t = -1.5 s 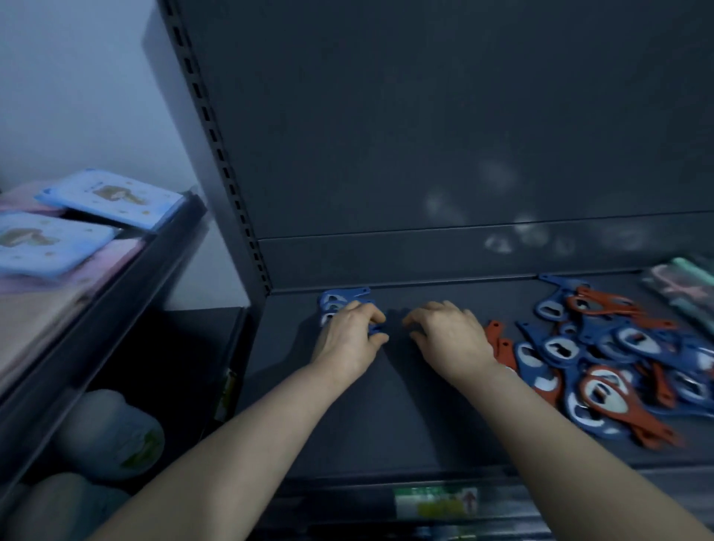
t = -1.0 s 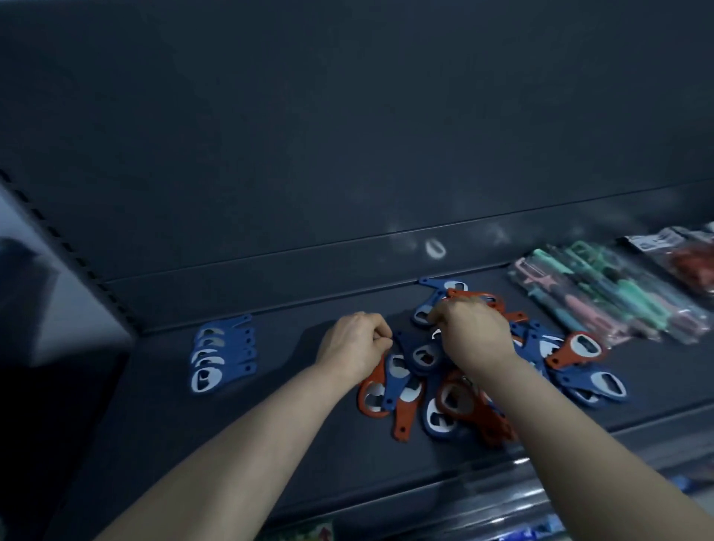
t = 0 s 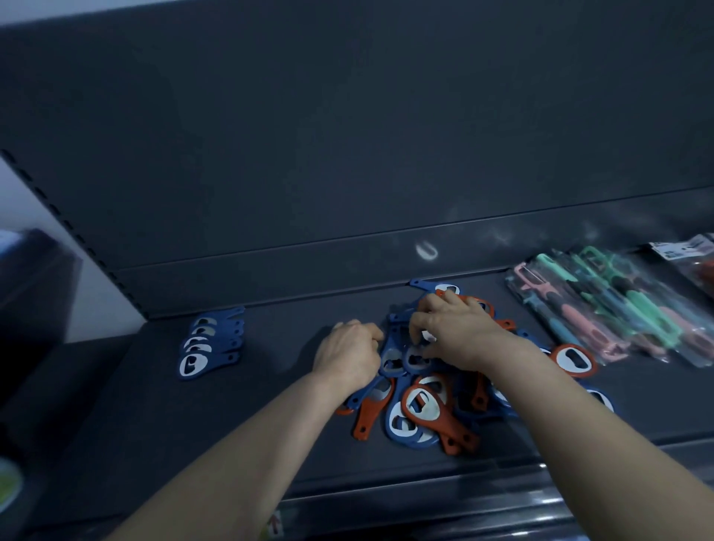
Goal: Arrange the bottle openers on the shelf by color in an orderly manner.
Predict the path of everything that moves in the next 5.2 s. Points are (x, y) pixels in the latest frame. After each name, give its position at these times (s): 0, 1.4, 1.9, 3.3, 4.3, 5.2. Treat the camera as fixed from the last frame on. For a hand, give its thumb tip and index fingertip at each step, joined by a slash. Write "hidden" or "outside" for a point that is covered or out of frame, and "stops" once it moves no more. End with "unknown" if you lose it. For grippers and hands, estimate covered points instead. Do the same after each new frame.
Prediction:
blue bottle opener: (392, 355) (194, 380) (198, 367) stops
blue bottle opener: (417, 358) (236, 380) (189, 387) stops
left hand: (367, 337)/(382, 326) (194, 381)/(190, 369) (151, 365)/(152, 356) (186, 361)/(177, 320) (261, 353)/(272, 345) (436, 415)/(379, 398)
right hand: (412, 345)/(404, 330) (232, 375)/(237, 369) (181, 380)/(189, 370) (211, 328)/(229, 297) (304, 364)/(292, 351) (437, 373)/(434, 352)

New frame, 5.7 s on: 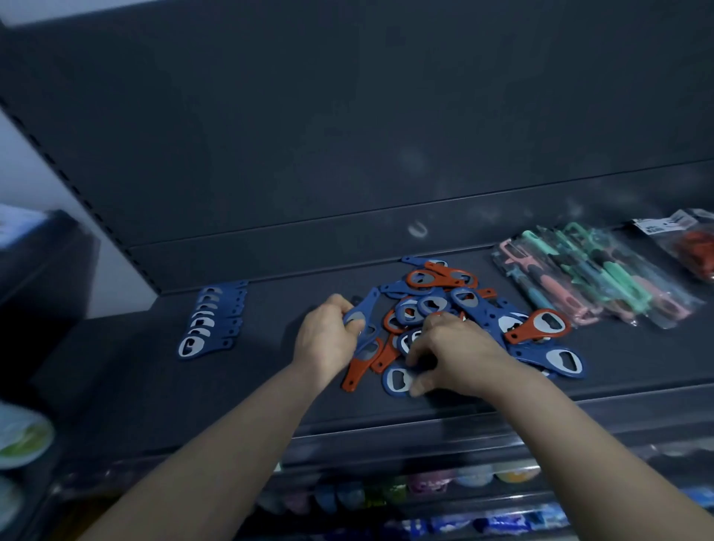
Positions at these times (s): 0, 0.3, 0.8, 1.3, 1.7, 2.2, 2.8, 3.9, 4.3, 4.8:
blue bottle opener: (360, 312) (365, 326) (237, 357) (201, 353) (203, 349) (203, 349) (203, 349) (203, 349) hidden hidden
blue bottle opener: (400, 380) (399, 382) (276, 347) (205, 375) (193, 364) (196, 363) (199, 362) (199, 362) hidden hidden
blue bottle opener: hidden hidden (364, 338) (364, 338) (364, 338) (364, 338) (364, 338) (360, 345) (253, 352) (193, 374)
blue bottle opener: hidden hidden hidden hidden hidden hidden (407, 314) (396, 308) (286, 332) (207, 375)
left hand: (357, 317)/(353, 318) (357, 334)/(358, 326) (222, 358)/(213, 350) (182, 358)/(175, 348) (168, 342)/(167, 340) (221, 330)/(228, 326) (372, 319)/(371, 305) (368, 314)/(360, 306) (230, 357)/(220, 351) (176, 375)/(163, 374)
right hand: (405, 387)/(404, 355) (410, 390)/(404, 355) (281, 346)/(269, 332) (202, 372)/(204, 350) (184, 362)/(193, 346) (251, 349)/(258, 341) (428, 323)/(418, 311) (400, 298)/(392, 285) (285, 325)/(284, 315) (199, 370)/(201, 360)

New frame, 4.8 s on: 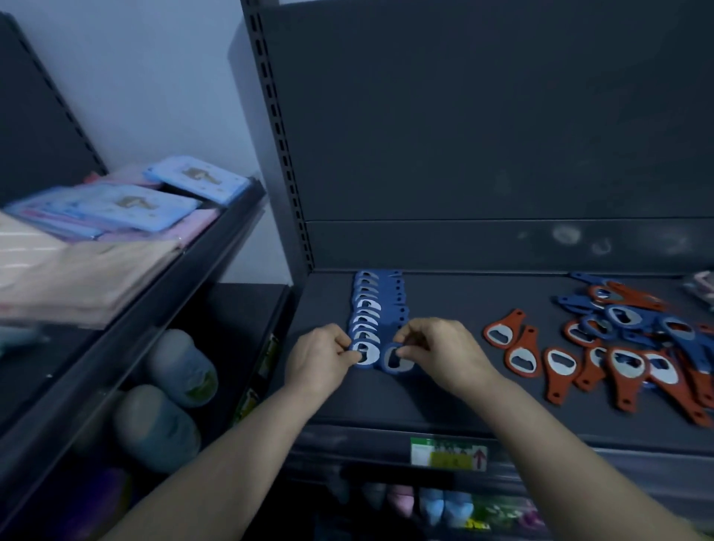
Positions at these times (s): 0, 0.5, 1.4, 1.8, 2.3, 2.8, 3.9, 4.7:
blue bottle opener: (397, 357) (366, 361) (370, 363) (370, 363) (370, 363) (370, 363) hidden hidden
blue bottle opener: hidden hidden (640, 316) (648, 314) (640, 313) (612, 314) (365, 368) (369, 364)
blue bottle opener: hidden hidden (693, 327) (687, 321) (691, 292) (665, 295) (368, 390) (368, 383)
left hand: (361, 351)/(350, 348) (334, 332)/(334, 331) (554, 330)/(550, 322) (631, 320)/(625, 311) (626, 320)/(613, 295) (620, 315)/(609, 307) (361, 373)/(347, 364) (347, 345)/(349, 340)
right hand: (398, 351)/(397, 342) (365, 349)/(362, 343) (632, 349)/(618, 344) (673, 326)/(700, 329) (691, 303)/(701, 294) (668, 305)/(679, 300) (382, 396)/(381, 375) (378, 384)/(375, 368)

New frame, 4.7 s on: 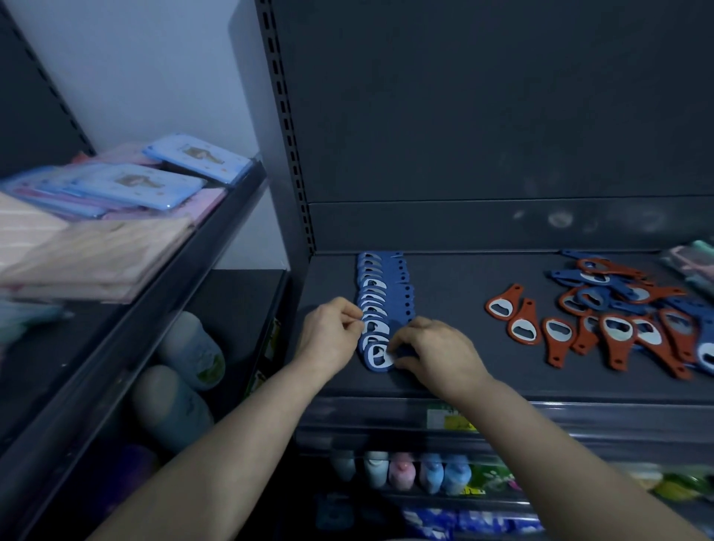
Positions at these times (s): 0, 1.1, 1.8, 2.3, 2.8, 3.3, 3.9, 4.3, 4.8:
blue bottle opener: hidden (623, 297) (597, 297) (556, 301) (395, 362) (378, 349) (383, 359) stops
blue bottle opener: hidden hidden (690, 315) (601, 301) (437, 331) (390, 368) (390, 375) stops
left hand: (358, 321)/(360, 316) (616, 308)/(618, 305) (609, 301)/(568, 286) (550, 297)/(543, 291) (381, 357)/(376, 350) (377, 352)/(368, 345) (358, 337)/(361, 330) (397, 321)/(398, 314) (534, 325)/(519, 291)
right hand: (391, 356)/(387, 342) (711, 331)/(683, 313) (700, 318)/(706, 305) (613, 308)/(605, 296) (443, 341)/(446, 314) (396, 370)/(400, 354) (394, 348)/(401, 324) (433, 339)/(429, 331) (589, 316)/(567, 302)

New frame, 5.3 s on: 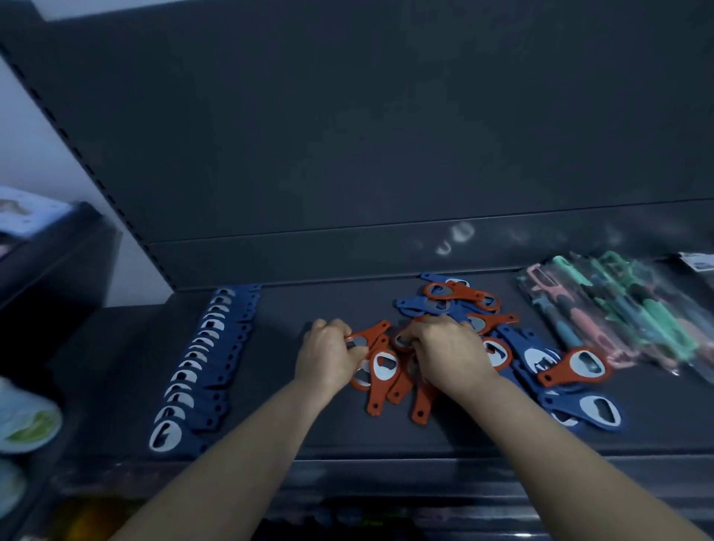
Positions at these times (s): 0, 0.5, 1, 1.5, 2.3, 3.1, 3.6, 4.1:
red bottle opener: (366, 337) (333, 324) (325, 321) (326, 310) (378, 311) (372, 293) stops
red bottle opener: (404, 340) (383, 351) (360, 318) (357, 328) (424, 292) (377, 309) (364, 298) (370, 294)
left hand: (363, 343)/(347, 329) (318, 330)/(321, 315) (318, 319)/(312, 310) (312, 316)/(307, 292) (367, 307)/(363, 301) (356, 293)/(349, 276) (340, 293)/(347, 282) (410, 295)/(410, 285)
right hand: (420, 344)/(400, 331) (394, 340)/(363, 338) (383, 325)/(380, 310) (365, 329)/(378, 311) (428, 307)/(438, 301) (391, 302)/(386, 295) (378, 285)/(374, 272) (471, 303)/(468, 284)

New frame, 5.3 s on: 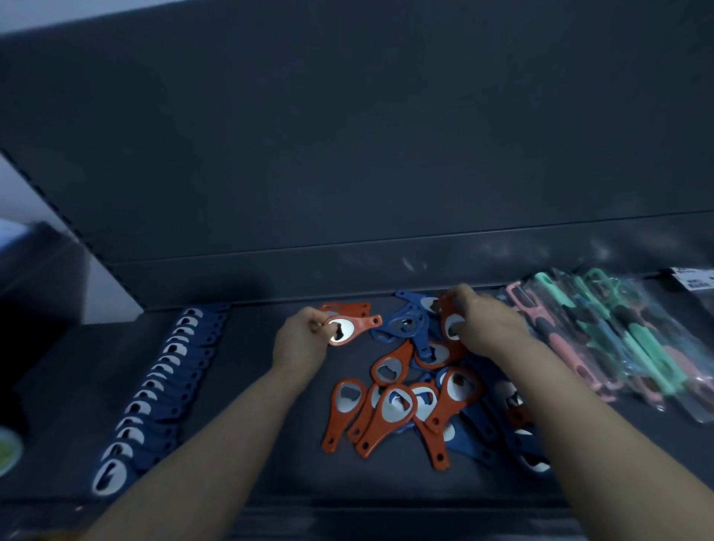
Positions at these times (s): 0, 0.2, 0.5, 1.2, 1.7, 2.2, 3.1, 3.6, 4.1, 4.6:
red bottle opener: (451, 318) (454, 301) (454, 303) (327, 341) stops
red bottle opener: (344, 409) (344, 409) (344, 409) (344, 409) (344, 409) (344, 409) (343, 418) (307, 423) (333, 361) (322, 350)
red bottle opener: (389, 415) (389, 415) (389, 415) (389, 415) (389, 415) (389, 415) (398, 401) (356, 383) (387, 379) (340, 361)
left hand: (335, 324)/(332, 324) (331, 323)/(327, 320) (325, 328)/(320, 323) (309, 341)/(313, 336) (303, 340)/(307, 343) (321, 348)/(316, 334) (351, 405)/(364, 372) (300, 421)/(321, 389) (330, 361)/(318, 337) (296, 336)/(298, 325)
right hand: (461, 319)/(454, 292) (449, 316)/(439, 308) (457, 321)/(447, 314) (336, 343)/(338, 326) (382, 334)/(395, 312) (356, 339)/(348, 323) (388, 412)/(408, 368) (356, 378)/(352, 360) (395, 371)/(385, 357) (345, 351)/(336, 342)

